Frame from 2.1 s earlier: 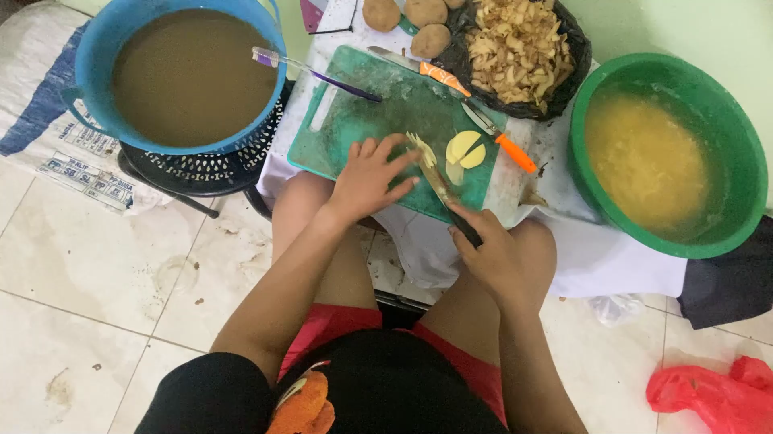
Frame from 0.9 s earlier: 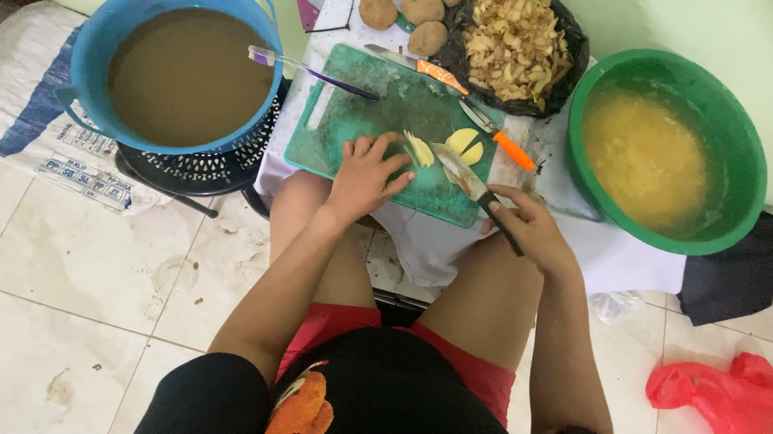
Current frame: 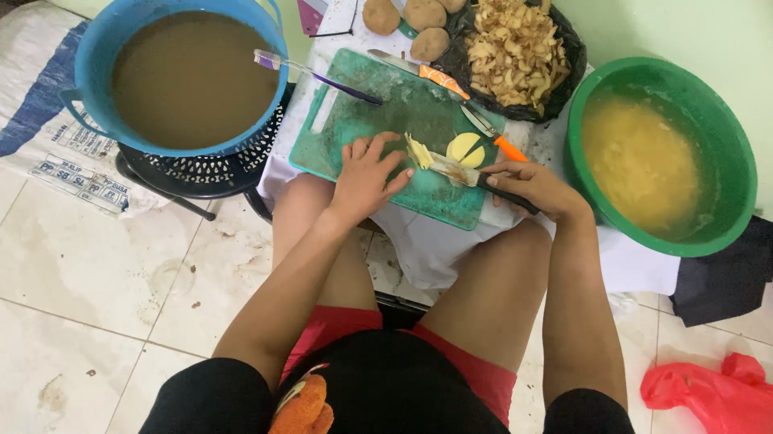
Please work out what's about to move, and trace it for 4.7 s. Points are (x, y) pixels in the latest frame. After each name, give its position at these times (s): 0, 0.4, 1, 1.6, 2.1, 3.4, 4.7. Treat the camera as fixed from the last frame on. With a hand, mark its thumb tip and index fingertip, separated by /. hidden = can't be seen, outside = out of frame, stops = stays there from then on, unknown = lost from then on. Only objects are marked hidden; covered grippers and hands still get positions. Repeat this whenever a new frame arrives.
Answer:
black-handled kitchen knife: (476, 178) (491, 175) (690, 190) (637, 178) (633, 156) (430, 199) (425, 196)
bunch of thin potato strips: (419, 152) (436, 141) hidden hidden hidden hidden hidden
half-round potato slices: (475, 158) (475, 158) (475, 158) (475, 158) (479, 157) (408, 167) (409, 168)
left hand: (412, 166)/(403, 161) (411, 167)/(400, 151) (410, 176)/(399, 149) (407, 167)/(400, 150) (476, 170)/(478, 147) (403, 170)/(407, 164) (405, 164)/(402, 174)
right hand: (494, 183)/(485, 173) (511, 181)/(503, 169) (698, 213)/(710, 212) (645, 206)/(656, 184) (627, 193)/(645, 172) (438, 222)/(437, 193) (432, 225)/(431, 192)

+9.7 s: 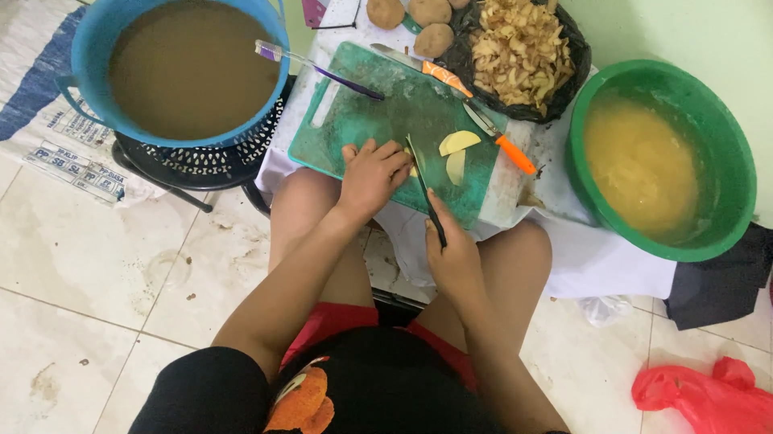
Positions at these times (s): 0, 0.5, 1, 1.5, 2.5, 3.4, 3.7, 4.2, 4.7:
left hand: (408, 165)/(408, 161) (408, 167)/(406, 162) (412, 153)/(389, 181) (407, 166)/(405, 163) (404, 166)/(405, 160) (404, 168)/(403, 162) (414, 161)/(401, 168) (411, 161)/(393, 174) (412, 162)/(401, 167)

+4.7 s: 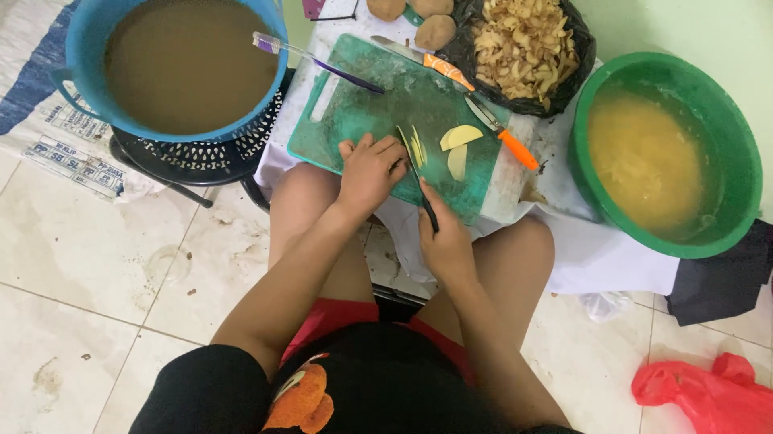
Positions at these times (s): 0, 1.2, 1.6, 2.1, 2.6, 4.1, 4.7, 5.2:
black-handled kitchen knife: (419, 182) (418, 191) (424, 194) (417, 184) (434, 199) (449, 226) (470, 202) (462, 191)
left hand: (412, 158)/(401, 162) (395, 161)/(395, 156) (403, 156)/(396, 166) (399, 162)/(398, 158) (400, 156)/(403, 159) (421, 191)/(421, 164) (411, 170)/(398, 144) (414, 173)/(402, 157)
right hand: (423, 210)/(422, 179) (425, 219)/(423, 186) (431, 221)/(427, 187) (423, 214)/(420, 181) (439, 236)/(433, 201) (458, 270)/(447, 234) (493, 215)/(483, 200) (480, 203)/(471, 192)

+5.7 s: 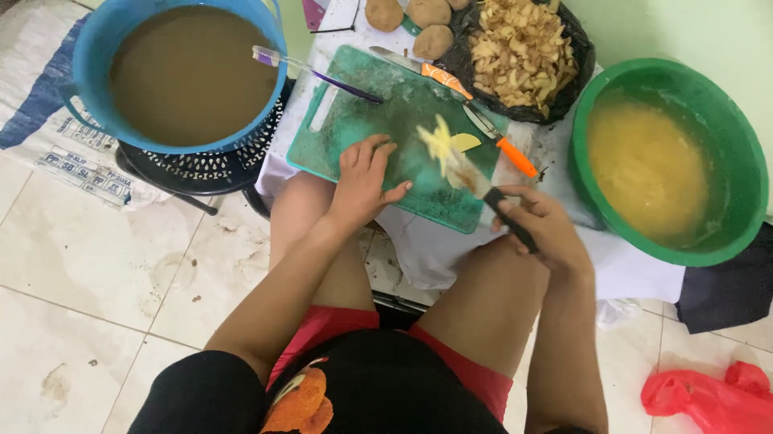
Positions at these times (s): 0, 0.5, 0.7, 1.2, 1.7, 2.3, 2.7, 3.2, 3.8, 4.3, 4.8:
black-handled kitchen knife: (486, 192) (657, 190) (659, 201) (646, 164) (651, 157) (654, 157) (656, 157) (566, 144) (425, 187) (419, 174) (423, 192)
bunch of thin potato strips: (438, 142) (637, 139) hidden hidden hidden hidden hidden hidden hidden hidden hidden
half-round potato slices: (465, 141) (465, 141) (465, 141) (465, 141) (471, 139) (456, 127) (463, 161) (451, 160) stops
left hand: (412, 181)/(394, 147) (410, 185)/(396, 145) (409, 185)/(396, 145) (431, 162)/(429, 141) (462, 146)/(454, 136) (454, 133)/(447, 130) (444, 164)/(451, 159) (409, 160)/(410, 140) (409, 163)/(403, 167) stops
right hand: (505, 204)/(498, 191) (675, 207)/(671, 200) (669, 217)/(669, 212) (637, 201)/(657, 175) (637, 193)/(658, 175) (639, 193)/(660, 172) (639, 194)/(662, 172) (537, 191)/(564, 170) (431, 220)/(433, 185) (421, 209)/(422, 176) (427, 226)/(427, 192)

